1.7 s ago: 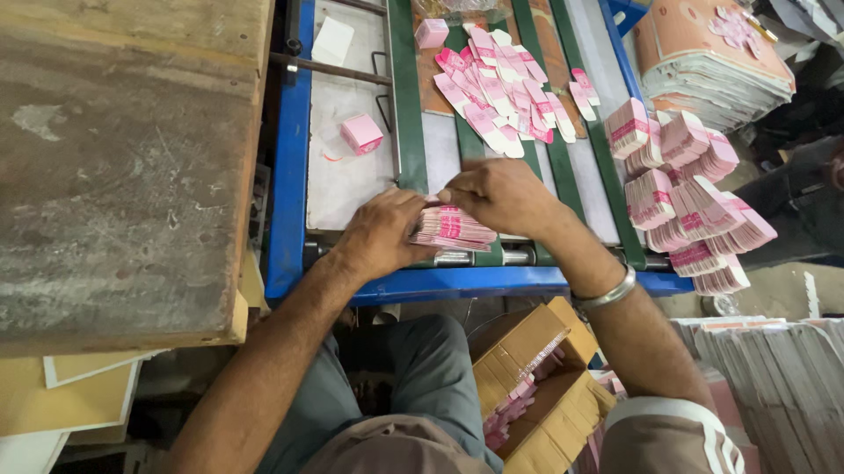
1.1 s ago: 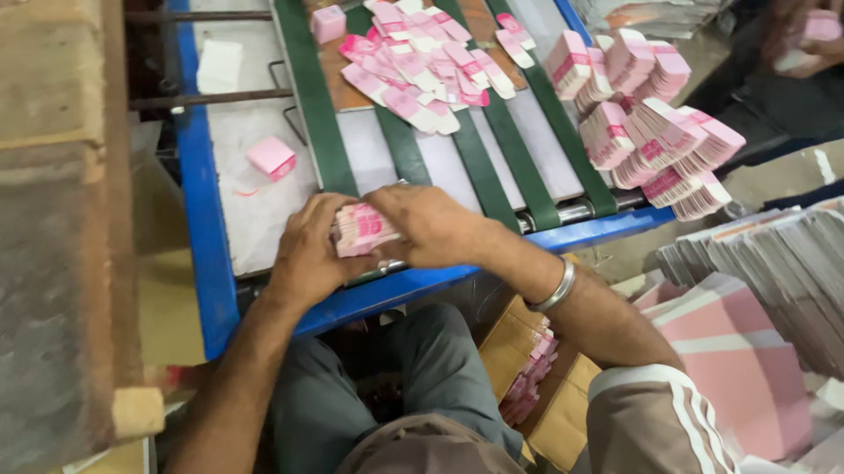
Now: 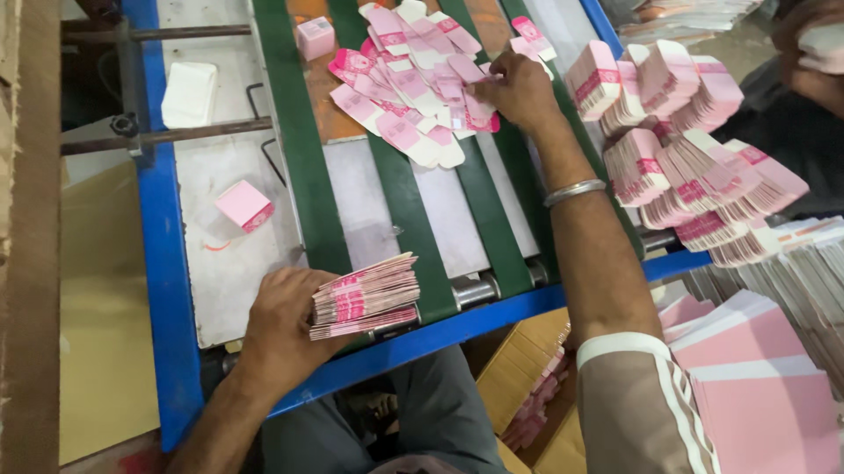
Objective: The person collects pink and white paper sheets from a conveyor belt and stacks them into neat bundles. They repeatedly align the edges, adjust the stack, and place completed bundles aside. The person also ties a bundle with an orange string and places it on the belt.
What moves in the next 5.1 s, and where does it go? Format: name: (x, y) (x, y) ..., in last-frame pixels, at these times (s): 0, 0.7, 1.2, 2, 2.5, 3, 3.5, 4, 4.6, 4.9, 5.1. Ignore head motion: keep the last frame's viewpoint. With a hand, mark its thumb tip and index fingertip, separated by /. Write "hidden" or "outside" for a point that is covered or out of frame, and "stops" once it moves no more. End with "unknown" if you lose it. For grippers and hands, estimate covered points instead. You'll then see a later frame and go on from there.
stack of flat pink cartons: (365, 298) (364, 297) (365, 295) (387, 337) (379, 316) (360, 309) (365, 306) (377, 306) stops
few flat pink cartons: (475, 79) (485, 89) (535, 54) (362, 325) (330, 329) hidden hidden hidden hidden hidden hidden
left hand: (362, 328)/(342, 287) (357, 328)/(337, 283) (356, 328)/(335, 287) (356, 328)/(347, 310) (364, 350)/(340, 305) (362, 345)/(317, 258) (372, 349)/(329, 262) (372, 343)/(337, 301) stops
right hand: (471, 90)/(494, 73) (470, 91)/(492, 78) (557, 50)/(552, 52) (367, 272)/(339, 261) (394, 264)/(376, 243) (383, 340)/(356, 273) (390, 339)/(373, 269) (413, 180)/(424, 129) (418, 158)/(430, 137) (423, 144)/(429, 138) (425, 153)/(426, 143)

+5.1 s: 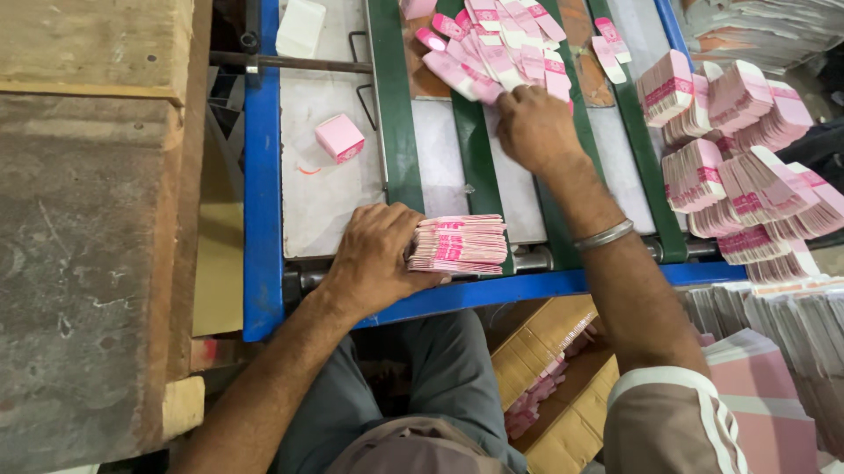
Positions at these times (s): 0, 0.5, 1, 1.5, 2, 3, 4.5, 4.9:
handful of flat pink cartons: hidden (508, 24) (494, 5) (497, 9) (500, 13) (505, 19) (511, 8) (514, 38)
right hand: (504, 122)/(506, 113) (503, 52)/(526, 36) (467, 22)/outside unknown

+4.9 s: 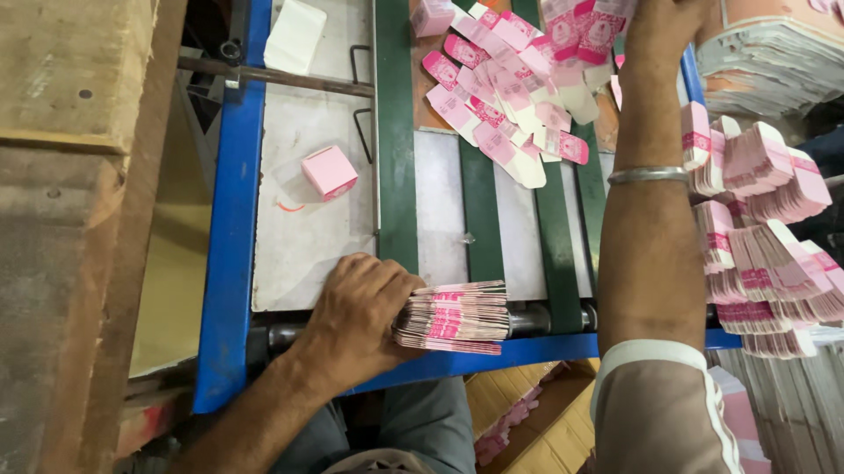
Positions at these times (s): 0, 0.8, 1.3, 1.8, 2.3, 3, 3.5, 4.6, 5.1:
stack of flat pink cartons: (451, 317) (456, 316) (457, 311) (462, 325) (469, 295) (467, 287) (448, 277) (391, 367) (401, 376)
handful of flat pink cartons: (542, 69) (547, 183) (487, 217) (533, 253) (576, 265) (602, 244) (648, 225) (637, 218) (581, 231)
flat pink and white carton: hidden hidden (441, 190) (470, 227) (479, 241) stops
left hand: (434, 343)/(418, 290) (432, 353)/(424, 294) (432, 352)/(421, 293) (439, 366)/(437, 299) (445, 330)/(450, 262) (444, 325)/(464, 247) (437, 331)/(434, 265) (394, 421)/(385, 341) (399, 431)/(389, 354)

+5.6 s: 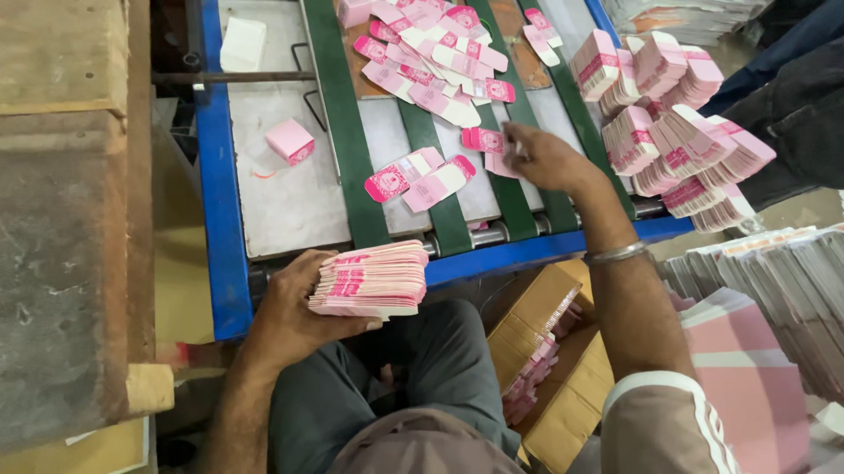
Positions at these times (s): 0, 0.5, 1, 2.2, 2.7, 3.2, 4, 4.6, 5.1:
stack of flat pink cartons: (369, 279) (369, 284) (374, 295) (380, 303) (382, 303) (381, 292) (378, 301) (396, 325) (398, 308)
handful of flat pink cartons: (504, 151) (536, 161) (455, 197) (420, 218) (419, 217) (475, 184) (425, 203) (379, 284) (399, 267)
flat pink and white carton: (419, 179) (419, 179) (419, 179) (399, 185) (410, 170) (424, 177) stops
flat pink and white carton: (488, 147) (535, 148) hidden hidden hidden hidden hidden hidden hidden
left hand: (372, 322)/(354, 264) (374, 328)/(354, 269) (376, 338)/(361, 281) (375, 342)/(355, 284) (377, 342)/(354, 287) (376, 334)/(355, 277) (375, 345)/(362, 279) (381, 350)/(373, 287) (385, 341)/(375, 276)
right hand: (507, 159)/(506, 122) (547, 153)/(546, 153) (459, 179)/(448, 172) (423, 207)/(393, 199) (428, 209)/(411, 193) (489, 191)/(485, 180) (470, 235)/(451, 218) (423, 287)/(411, 284) (470, 183)/(448, 145)

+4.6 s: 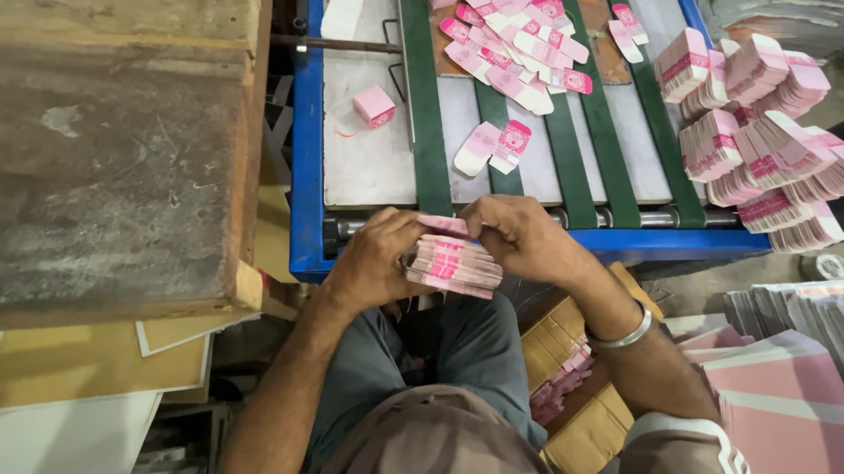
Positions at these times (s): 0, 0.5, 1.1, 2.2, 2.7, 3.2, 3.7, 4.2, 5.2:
stack of flat pink cartons: (454, 266) (459, 249) (455, 244) (476, 172) (439, 157) (446, 153) stops
handful of flat pink cartons: (444, 225) (465, 212) (461, 208) hidden hidden hidden hidden hidden hidden
flat pink and white carton: (492, 147) (492, 147) (484, 138) (462, 135) hidden hidden hidden hidden hidden
left hand: (436, 288)/(438, 228) (442, 278)/(442, 216) (438, 273)/(440, 210) (464, 204)/(459, 146) (447, 195)/(404, 123) (443, 198)/(412, 152) (441, 200)/(397, 119) (450, 200)/(420, 125) (454, 193)/(430, 138)
right hand: (483, 234)/(475, 226) (534, 153)/(519, 115) (496, 175)/(501, 135) (480, 158)/(476, 132) (459, 182)/(447, 120) (454, 192)/(465, 92) (465, 178)/(488, 115) (483, 152)/(477, 127) (473, 152)/(474, 137)

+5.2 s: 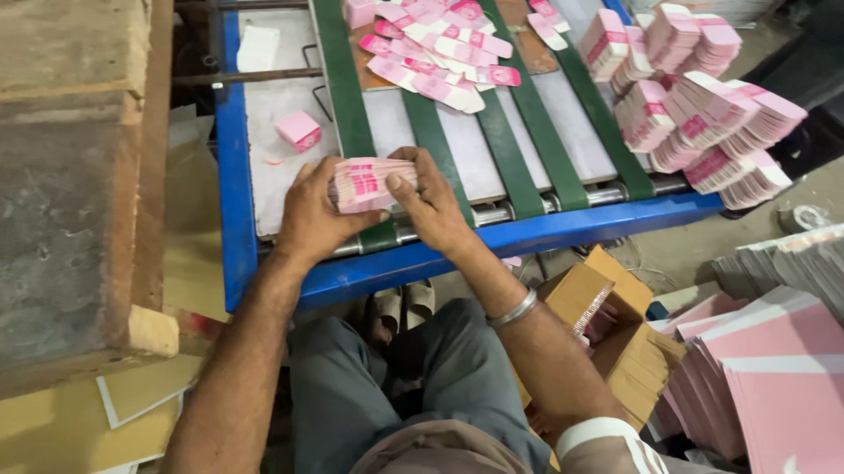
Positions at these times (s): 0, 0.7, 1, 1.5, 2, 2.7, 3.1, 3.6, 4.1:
stack of flat pink cartons: (373, 183) (375, 185) (386, 201) (381, 230) (377, 214) (376, 306) (387, 304) (390, 297) (378, 277)
small bunch of flat pink cartons: hidden hidden hidden (481, 58) (511, 10) (471, 19) (442, 43) (442, 23) (511, 66)
left hand: (385, 219)/(352, 169) (384, 221)/(353, 177) (386, 229)/(360, 186) (375, 252)/(356, 194) (373, 236)/(355, 180) (344, 304)/(339, 290) (346, 303)/(346, 302) (349, 296)/(352, 290) (353, 278)/(350, 257)
right hand: (390, 177)/(395, 161) (392, 183)/(392, 166) (444, 142)/(435, 122) (478, 72)/(486, 33) (530, 8)/(529, 6) (478, 16)/(478, 14) (447, 55)/(456, 29) (466, 35)/(472, 17) (516, 59)/(508, 47)

